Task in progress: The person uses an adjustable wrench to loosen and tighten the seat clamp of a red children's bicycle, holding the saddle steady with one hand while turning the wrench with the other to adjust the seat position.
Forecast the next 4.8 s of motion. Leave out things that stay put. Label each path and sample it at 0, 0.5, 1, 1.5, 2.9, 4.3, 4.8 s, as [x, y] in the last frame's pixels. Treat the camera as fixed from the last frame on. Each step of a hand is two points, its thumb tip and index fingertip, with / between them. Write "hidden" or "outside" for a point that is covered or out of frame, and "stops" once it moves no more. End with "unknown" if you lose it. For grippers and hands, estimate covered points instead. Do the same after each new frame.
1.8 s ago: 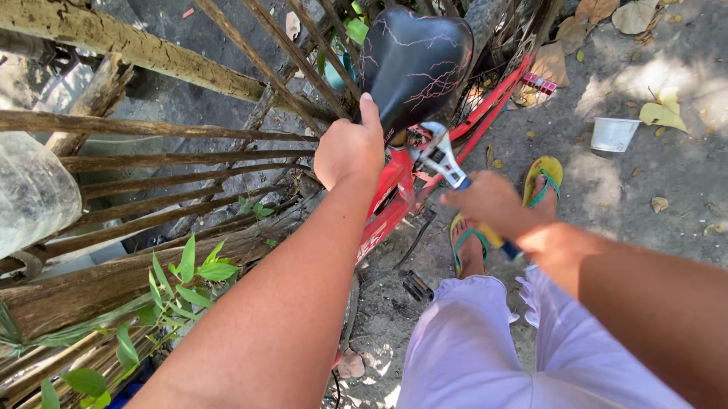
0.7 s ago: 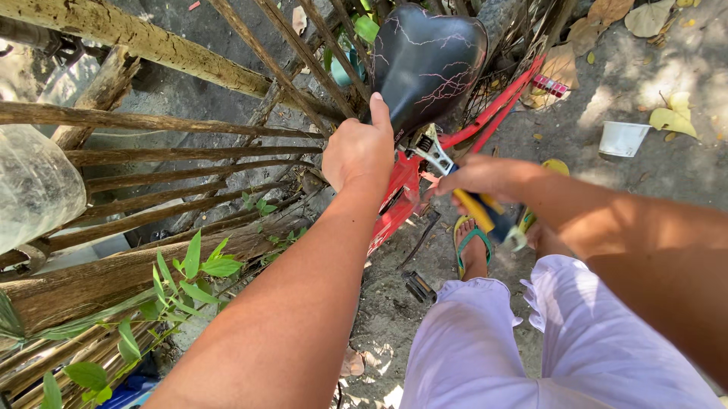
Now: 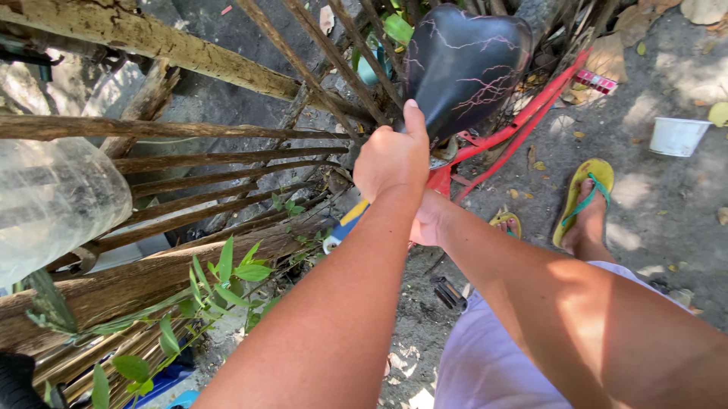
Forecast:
adjustable wrench with blue and yellow handle: [362, 209] [564, 202] [562, 91] [522, 142] [571, 172] [362, 206] [488, 209]
right hand: [372, 185]/[359, 193] [531, 215]/[556, 216] [531, 114]/[534, 108] [494, 164]/[523, 165] [545, 176]/[562, 188] [378, 175]/[363, 188] [454, 208]/[476, 217]

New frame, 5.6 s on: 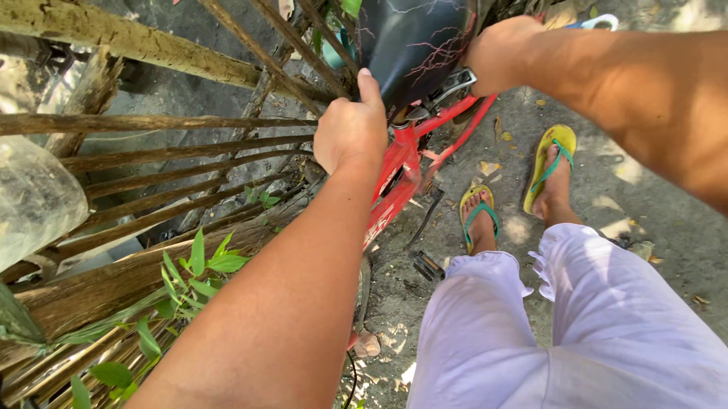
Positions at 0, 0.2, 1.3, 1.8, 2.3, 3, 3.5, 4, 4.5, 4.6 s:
adjustable wrench with blue and yellow handle: [506, 61] [482, 94] [523, 103] [476, 151] [449, 203] [508, 78] [466, 163] [392, 190] [511, 81] [502, 70]
right hand: [473, 95]/[469, 74] [465, 122]/[483, 110] [490, 131]/[504, 120] [437, 166]/[451, 160] [417, 199]/[429, 199] [490, 109]/[490, 102] [433, 165]/[446, 170] [373, 182]/[372, 186] [487, 107]/[500, 96] [483, 103]/[489, 89]

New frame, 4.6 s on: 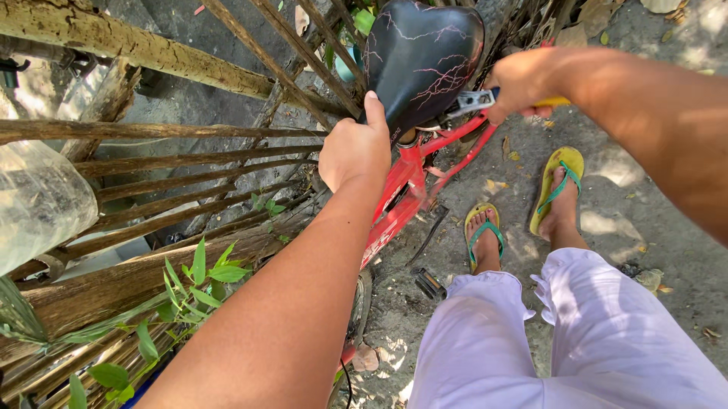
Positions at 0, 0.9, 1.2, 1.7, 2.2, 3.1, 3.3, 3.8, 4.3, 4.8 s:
adjustable wrench with blue and yellow handle: [512, 94] [454, 204] [536, 128] [490, 130] [402, 207] [501, 96] [498, 131] [398, 205] [530, 115] [484, 173]
right hand: [491, 126]/[498, 113] [416, 195]/[425, 200] [501, 151]/[512, 146] [465, 153]/[475, 135] [376, 195]/[380, 196] [484, 127]/[492, 115] [468, 153]/[482, 150] [384, 195]/[381, 199] [505, 141]/[513, 135] [448, 186]/[458, 184]

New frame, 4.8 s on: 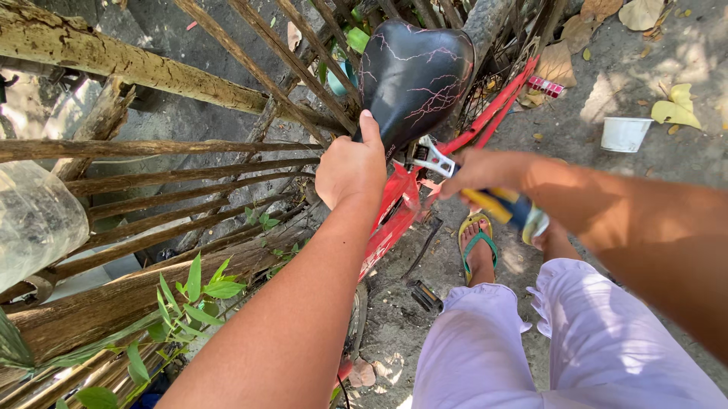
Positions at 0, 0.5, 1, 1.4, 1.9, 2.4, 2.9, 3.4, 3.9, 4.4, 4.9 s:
adjustable wrench with blue and yellow handle: [475, 185] [445, 256] [529, 132] [482, 125] [394, 225] [529, 135] [478, 160] [415, 219] [523, 108] [498, 107] [478, 139]
right hand: [441, 198]/[451, 197] [414, 245]/[432, 249] [504, 153]/[515, 148] [469, 153]/[482, 146] [375, 217]/[379, 221] [503, 157]/[515, 149] [452, 179]/[469, 173] [391, 209]/[396, 216] [501, 135]/[506, 124] [477, 139]/[459, 114] [454, 161]/[468, 156]

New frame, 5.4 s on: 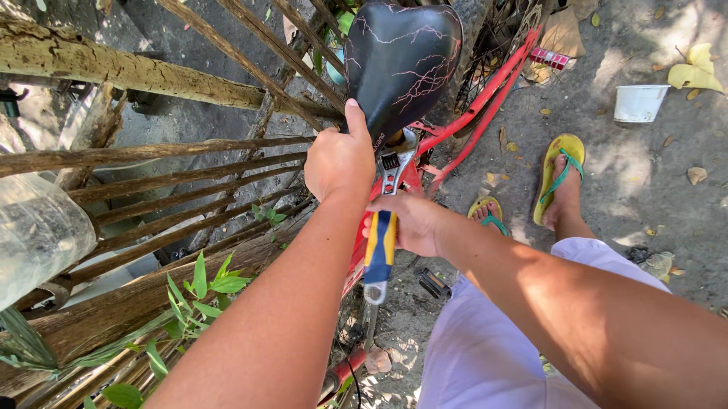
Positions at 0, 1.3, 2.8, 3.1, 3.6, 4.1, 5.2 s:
adjustable wrench with blue and yellow handle: [384, 211] [469, 168] [483, 120] [461, 184] [475, 208] [479, 145] [517, 189]
right hand: [367, 204]/[368, 207] [434, 178]/[450, 182] [461, 145]/[484, 143] [431, 191]/[451, 191] [463, 225]/[459, 214] [464, 167]/[462, 162] [484, 200]/[493, 198]

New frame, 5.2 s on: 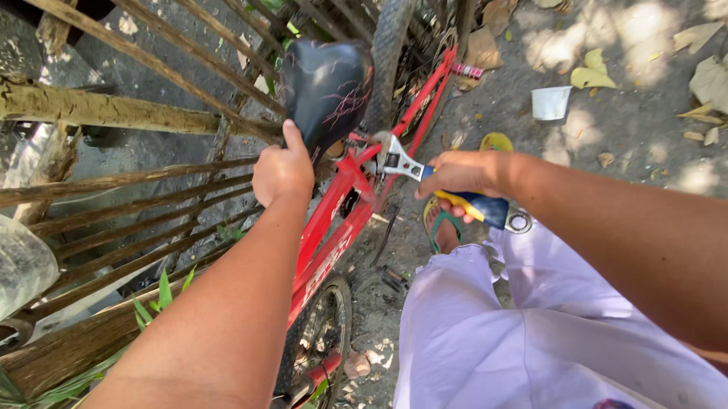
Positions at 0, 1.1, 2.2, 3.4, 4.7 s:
adjustable wrench with blue and yellow handle: [444, 184] [450, 185] [418, 209] [390, 208] [386, 216]
left hand: [288, 123]/[284, 156] [346, 126]/[300, 124] [351, 131]/[312, 142] stops
right hand: [418, 196]/[427, 193] [431, 207]/[438, 203] [397, 225]/[407, 219] [364, 213]/[381, 224] [362, 210]/[373, 220]

